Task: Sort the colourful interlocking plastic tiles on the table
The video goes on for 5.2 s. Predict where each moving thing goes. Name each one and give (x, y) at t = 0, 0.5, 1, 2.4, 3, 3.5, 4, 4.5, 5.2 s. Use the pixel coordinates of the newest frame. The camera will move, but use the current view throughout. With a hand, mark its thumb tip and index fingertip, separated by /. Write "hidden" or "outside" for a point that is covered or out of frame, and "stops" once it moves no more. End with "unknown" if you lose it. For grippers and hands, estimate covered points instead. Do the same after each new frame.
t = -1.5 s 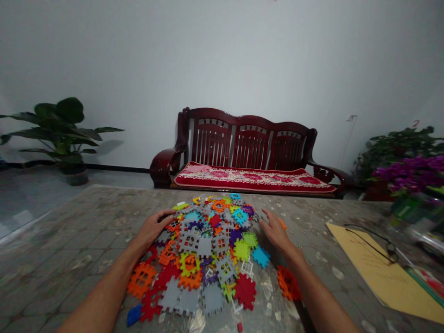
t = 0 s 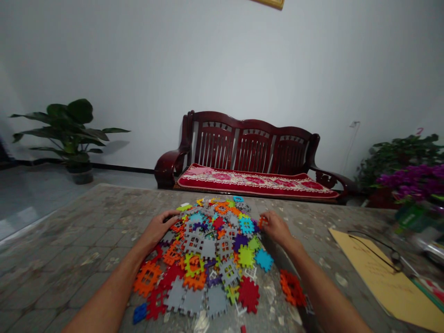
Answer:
small orange window tile: (263, 221) (272, 239) (271, 238) (276, 242) (280, 227) stops
large orange tile: (292, 288) (292, 288) (292, 288) (292, 288) (292, 288) (292, 288) (292, 288) (292, 287) (280, 264)
right hand: (267, 225)/(261, 218) (276, 228)/(270, 224) (272, 244)/(271, 230) (276, 250)/(272, 235) (284, 229)/(280, 213) (278, 231)/(280, 216) (278, 227)/(284, 218) (290, 273)/(283, 242) (281, 275)/(279, 263)

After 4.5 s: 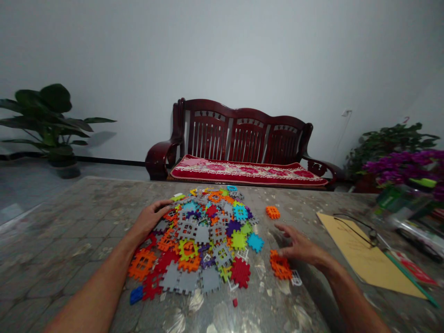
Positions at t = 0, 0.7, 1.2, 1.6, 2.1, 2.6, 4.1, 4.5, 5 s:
small orange window tile: (273, 212) (273, 212) (273, 212) (273, 212) (273, 212) (273, 212) (266, 209) (261, 208) (257, 202)
large orange tile: (280, 265) (271, 246) (226, 218) stops
light blue window tile: (240, 213) (240, 213) (240, 213) (240, 213) (240, 216) (283, 212) (287, 216) stops
right hand: (279, 254)/(273, 227) (271, 256)/(269, 245) (249, 208)/(248, 201) (241, 219)/(242, 207) (243, 215)/(242, 209) (290, 208)/(288, 204) (266, 212)/(266, 207) (261, 211)/(261, 204) (257, 206)/(257, 200)

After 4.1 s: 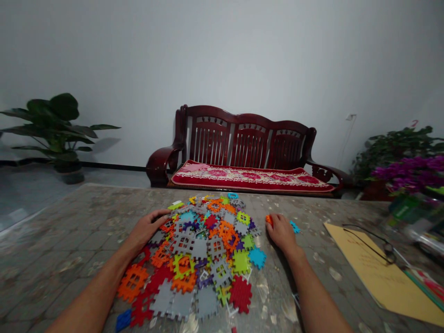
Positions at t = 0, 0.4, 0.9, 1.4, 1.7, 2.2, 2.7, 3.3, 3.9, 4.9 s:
small orange window tile: (269, 219) (264, 218) (259, 211) (258, 208) (258, 209) (258, 210) stops
light blue window tile: (295, 228) (295, 228) (295, 228) (295, 228) (295, 228) (295, 228) (286, 224) (280, 218) (275, 212) (275, 212)
left hand: (170, 216)/(170, 213) (170, 216)/(171, 213) (170, 216)/(171, 213) (169, 215)/(170, 214) (169, 216)/(170, 214) (169, 214)/(172, 212) (176, 218)/(180, 211) (166, 219)/(169, 216) stops
right hand: (269, 222)/(269, 216) (263, 221)/(263, 213) (259, 215)/(259, 208) (257, 212)/(259, 205) (258, 213)/(260, 205) (263, 209)/(264, 202) (291, 220)/(288, 212) (280, 221)/(282, 215) (278, 220)/(275, 215) (271, 226)/(267, 224)

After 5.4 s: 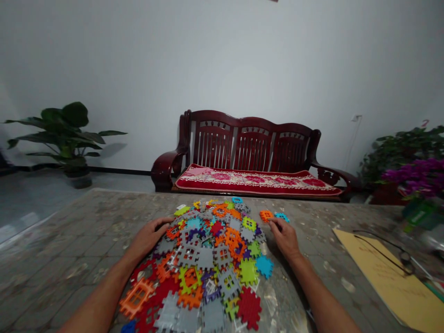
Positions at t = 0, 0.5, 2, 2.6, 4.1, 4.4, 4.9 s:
light blue window tile: (238, 200) (238, 200) (282, 215) stops
left hand: (170, 224)/(175, 221) (169, 224)/(174, 221) (170, 224)/(174, 221) (170, 225)/(174, 222) (186, 232)/(191, 225) (187, 230)/(192, 224) (194, 232)/(197, 232)
right hand: (271, 223)/(267, 222) (247, 203)/(243, 200) (286, 222)/(282, 219) (288, 223)/(285, 214) (228, 242)/(231, 227) stops

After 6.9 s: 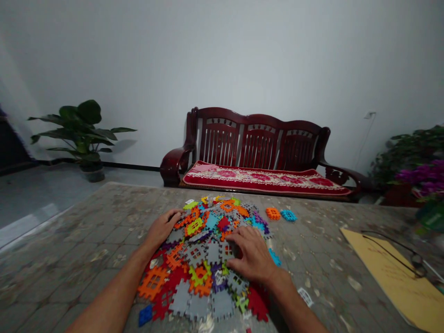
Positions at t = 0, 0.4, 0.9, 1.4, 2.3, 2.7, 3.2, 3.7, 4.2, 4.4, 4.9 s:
grey window tile: (227, 251) (227, 245) (277, 227) stops
right hand: (231, 258)/(226, 241) (235, 245)/(230, 243) (282, 223)/(279, 220) (280, 235)/(281, 223) (282, 231)/(280, 222) (284, 230)/(280, 220) (270, 230)/(264, 225) (266, 233)/(259, 228) (249, 233)/(245, 220) (247, 235)/(244, 219) (252, 230)/(247, 227)

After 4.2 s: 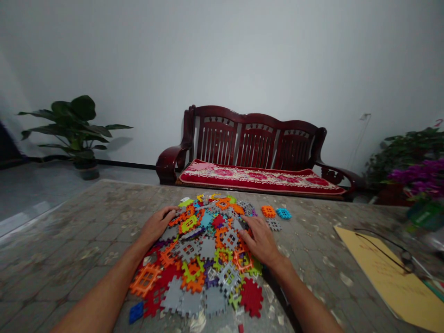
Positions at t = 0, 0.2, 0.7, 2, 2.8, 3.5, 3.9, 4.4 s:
grey square tile: (237, 225) (238, 225) (238, 230) (291, 226) (292, 223) (288, 225) (288, 225) hidden
right hand: (243, 231)/(240, 218) (241, 233)/(239, 217) (247, 228)/(241, 225) (287, 226)/(294, 221) (300, 222)/(298, 221) (288, 227)/(291, 225) (284, 225)/(286, 222) (277, 228)/(278, 227)

